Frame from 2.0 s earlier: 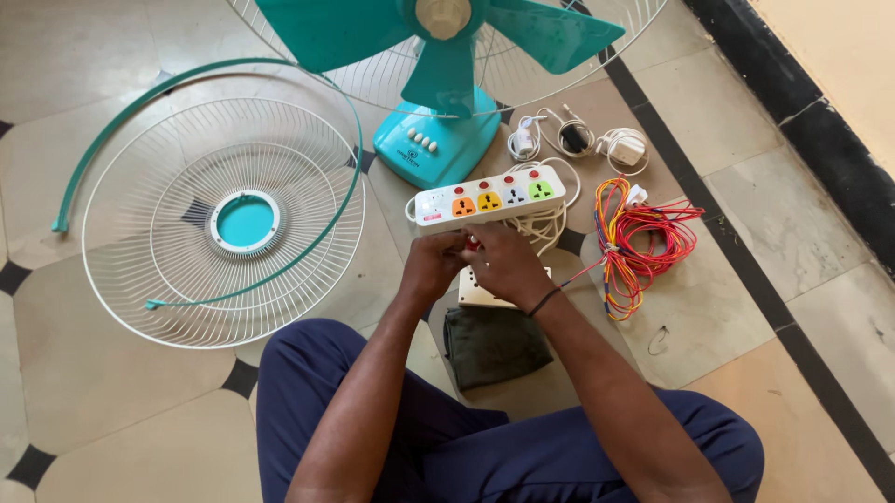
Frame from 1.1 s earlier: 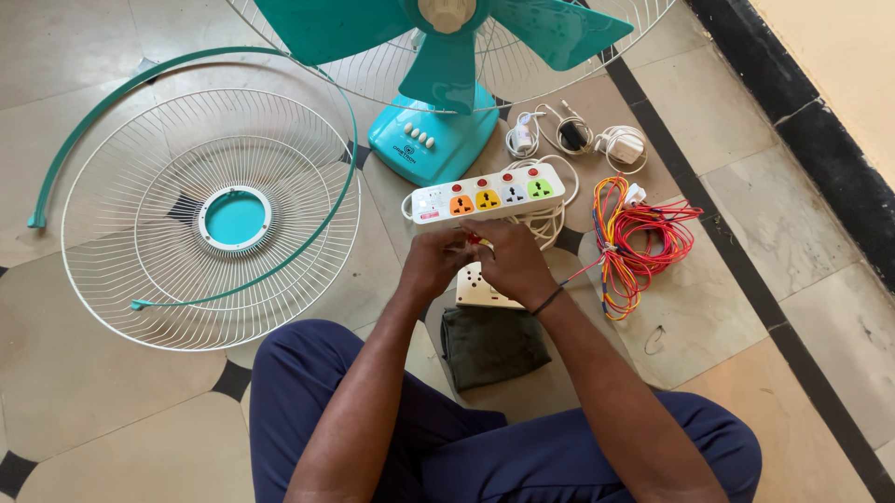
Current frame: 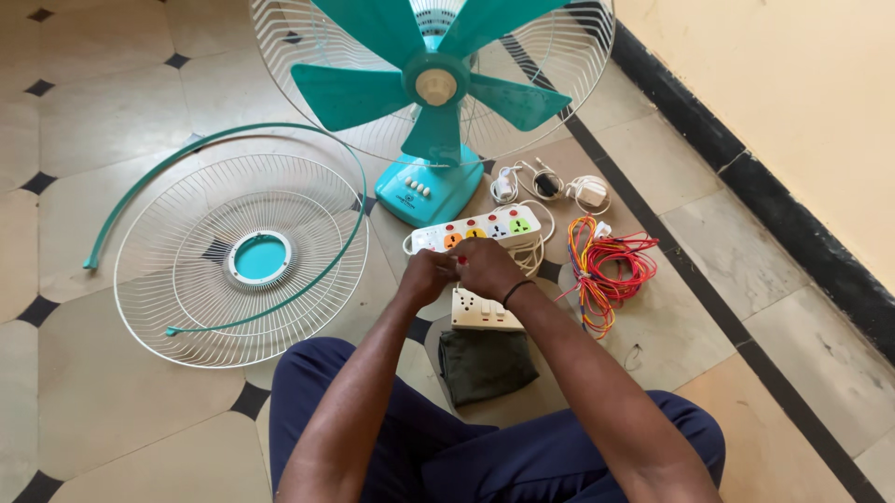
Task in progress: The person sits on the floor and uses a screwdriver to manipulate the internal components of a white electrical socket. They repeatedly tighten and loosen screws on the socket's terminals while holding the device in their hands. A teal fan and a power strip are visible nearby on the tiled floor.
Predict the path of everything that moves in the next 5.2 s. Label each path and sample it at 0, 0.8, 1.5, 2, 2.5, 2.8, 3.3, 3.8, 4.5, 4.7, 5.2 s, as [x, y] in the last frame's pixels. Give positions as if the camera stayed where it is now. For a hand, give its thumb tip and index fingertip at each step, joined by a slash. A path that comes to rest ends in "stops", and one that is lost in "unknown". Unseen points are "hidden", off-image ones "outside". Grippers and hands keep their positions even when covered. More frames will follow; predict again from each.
red and yellow tester screwdriver: [460, 261] [460, 262] [466, 259] [461, 262] [457, 264] [458, 265] [459, 265] [464, 260] [507, 259] [508, 260] [518, 257]
left hand: [457, 275]/[455, 270] [460, 276]/[455, 267] [458, 274]/[458, 269] [459, 277]/[460, 269] [457, 277]/[451, 270] [456, 275]/[450, 275] [459, 279]/[449, 278] [450, 286]/[449, 277] [452, 292]/[453, 290] [450, 294]/[450, 292] [448, 285]/[446, 285]
right hand: [456, 269]/[452, 256] [456, 271]/[452, 256] [454, 266]/[463, 243] [449, 267]/[458, 256] [442, 276]/[446, 262] [450, 272]/[449, 266] [456, 270]/[447, 255] [458, 263]/[455, 246] [496, 258]/[502, 240] [496, 260]/[502, 241] [509, 255]/[515, 238]

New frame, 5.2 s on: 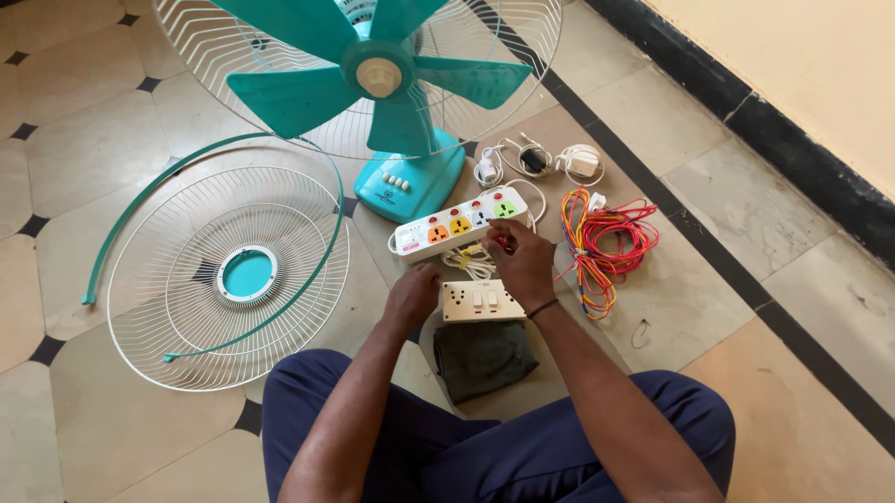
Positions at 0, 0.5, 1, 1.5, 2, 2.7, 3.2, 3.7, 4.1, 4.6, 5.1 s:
cream switch and socket box: [484, 300] [484, 300] [484, 300] [484, 300] [484, 300] [484, 300] [482, 301] [485, 297] [484, 298] [470, 300] [457, 261]
red and yellow tester screwdriver: [496, 245] [500, 246] [499, 248] [492, 253] [480, 261] [478, 256] [482, 250] [499, 249] [519, 257] [525, 238] [535, 209]
left hand: [436, 279]/[434, 278] [441, 286]/[444, 278] [438, 285]/[437, 283] [442, 286]/[448, 271] [443, 282]/[451, 272] [435, 281]/[436, 275] [440, 288]/[442, 283] [453, 287]/[442, 273] [454, 326]/[439, 272] [458, 325]/[448, 282] [447, 301]/[434, 231]
right hand: [487, 243]/[491, 225] [488, 243]/[494, 225] [488, 245]/[493, 226] [479, 248]/[485, 228] [469, 259]/[471, 235] [466, 259]/[468, 233] [475, 252]/[483, 225] [493, 234]/[503, 211] [507, 243]/[500, 230] [487, 324]/[483, 288] [479, 296]/[478, 255]

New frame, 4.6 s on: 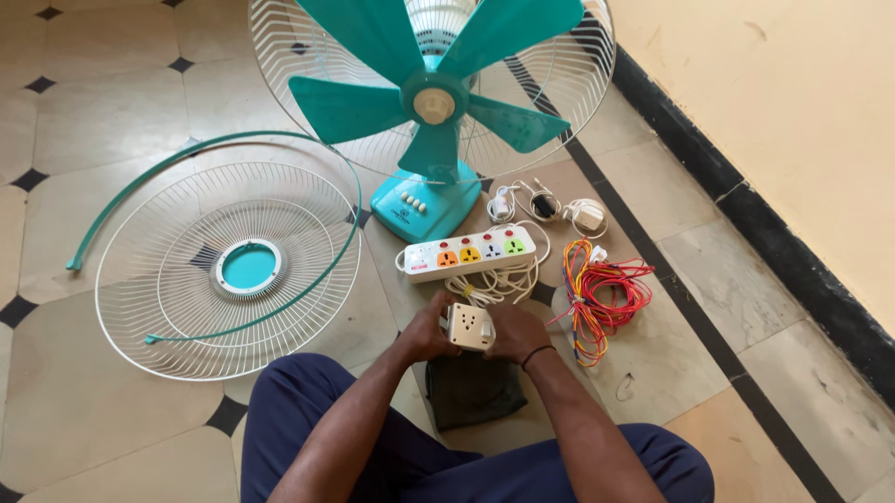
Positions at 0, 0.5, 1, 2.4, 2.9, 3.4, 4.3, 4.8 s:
cream switch and socket box: [473, 328] [476, 290] [515, 292] [519, 304] [521, 309] stops
red and yellow tester screwdriver: [548, 278] [576, 253] [625, 208] [585, 213] [547, 217] [547, 216] [533, 240] [546, 239]
left hand: [460, 352]/[455, 307] [467, 326]/[461, 256] [464, 316]/[468, 226] [452, 328]/[479, 202] [456, 328]/[485, 210] [458, 331]/[484, 215] [468, 327]/[483, 221] [467, 327]/[488, 221]
right hand: [488, 355]/[488, 319] [499, 326]/[502, 286] [613, 191]/[573, 152] [579, 205]/[599, 163] [547, 221]/[575, 186] [549, 221]/[576, 183] [525, 262]/[546, 228] [536, 253]/[559, 169]

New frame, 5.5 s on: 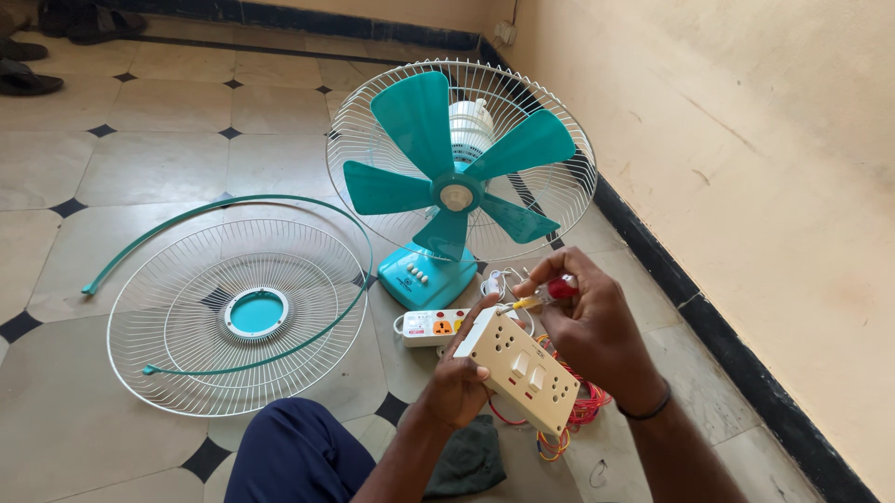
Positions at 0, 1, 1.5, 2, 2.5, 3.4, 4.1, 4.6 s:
cream switch and socket box: [522, 370] [522, 373] [519, 372] [519, 375] [516, 375] [510, 377] [506, 367] [506, 361]
red and yellow tester screwdriver: [543, 295] [550, 298] [557, 304] [556, 307] [554, 314] [544, 307] [540, 299] [536, 294]
left hand: [479, 376]/[497, 297] [480, 378]/[507, 299] [476, 377]/[498, 301] [473, 381]/[495, 303] [469, 376]/[488, 305] [466, 382]/[485, 309] [464, 367]/[484, 301] [466, 360]/[487, 295]
right hand: [535, 305]/[534, 282] [513, 299]/[528, 295] [529, 312]/[527, 290] [517, 307]/[536, 289] [529, 322]/[531, 303] [523, 316]/[527, 287] [527, 301]/[540, 272] [506, 297]/[519, 292]

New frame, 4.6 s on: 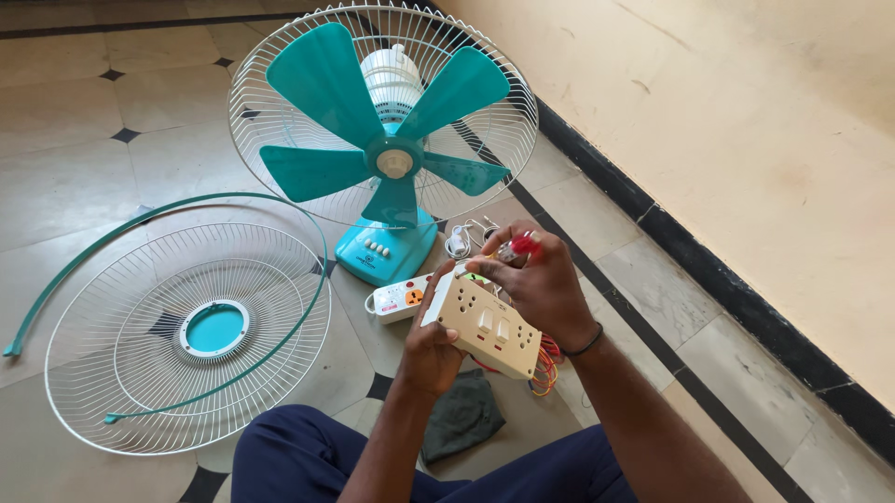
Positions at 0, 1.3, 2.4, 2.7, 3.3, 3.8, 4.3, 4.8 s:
right hand: [474, 264]/[487, 255] [485, 251]/[501, 222] [492, 261]/[497, 230] [491, 262]/[497, 234] [474, 263]/[497, 243] [499, 251]/[498, 236] [497, 255]/[509, 225] [487, 270]/[506, 255]

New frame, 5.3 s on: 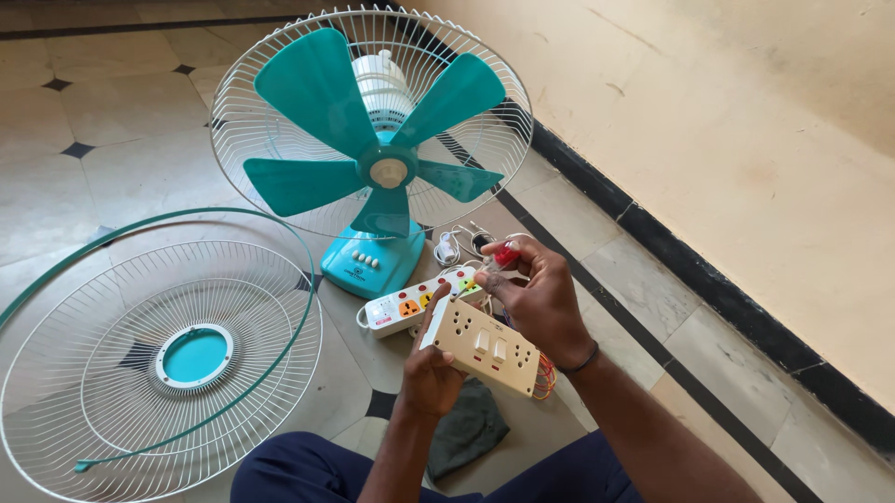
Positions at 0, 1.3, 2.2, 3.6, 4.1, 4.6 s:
cream switch and socket box: [485, 345] [501, 329] [512, 334] [502, 322] [499, 313] [501, 301]
red and yellow tester screwdriver: [491, 267] [527, 244] [526, 243] [525, 238] [521, 242] [517, 207]
left hand: [441, 363]/[450, 284] [457, 343]/[463, 261] [469, 350]/[472, 264] [462, 332]/[464, 254] [456, 319]/[458, 250] [461, 304]/[462, 235]
right hand: [479, 276]/[486, 254] [503, 245]/[542, 200] [512, 256]/[515, 241] [508, 241]/[521, 223] [497, 242]/[520, 224] [511, 208]/[525, 166]

